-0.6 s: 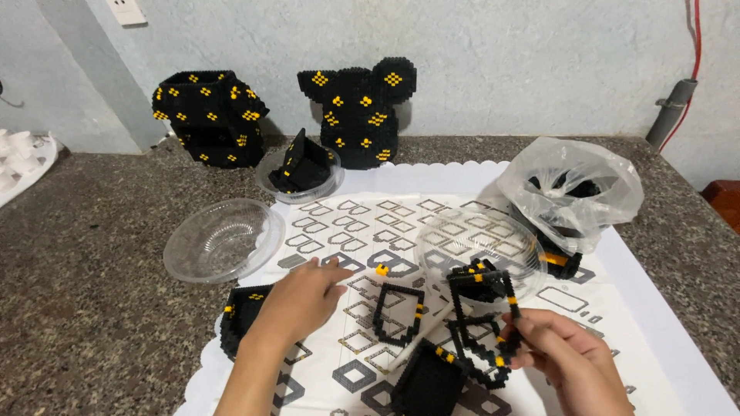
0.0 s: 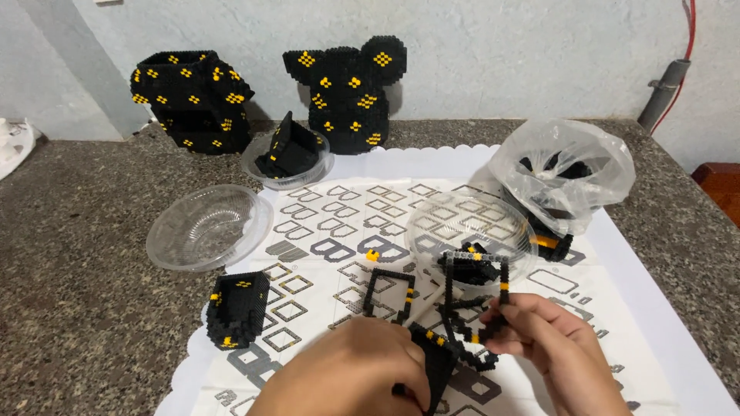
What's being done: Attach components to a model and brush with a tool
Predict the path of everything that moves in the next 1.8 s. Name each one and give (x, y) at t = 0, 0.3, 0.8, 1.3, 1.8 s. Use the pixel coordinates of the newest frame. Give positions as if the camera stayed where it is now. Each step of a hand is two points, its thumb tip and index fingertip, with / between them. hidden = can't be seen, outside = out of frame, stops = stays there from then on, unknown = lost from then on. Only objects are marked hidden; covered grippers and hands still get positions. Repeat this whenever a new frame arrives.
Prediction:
black brick frame with yellow accents: (475, 297) (470, 297) (469, 297) (466, 301) (451, 310)
left hand: (425, 411)/(418, 412) outside outside/(426, 410) outside/(433, 401) (466, 359)/(454, 328)
right hand: (507, 308)/(495, 309) (503, 307)/(489, 307) (501, 308)/(489, 310) (495, 310)/(479, 309) (479, 331)/(466, 323)

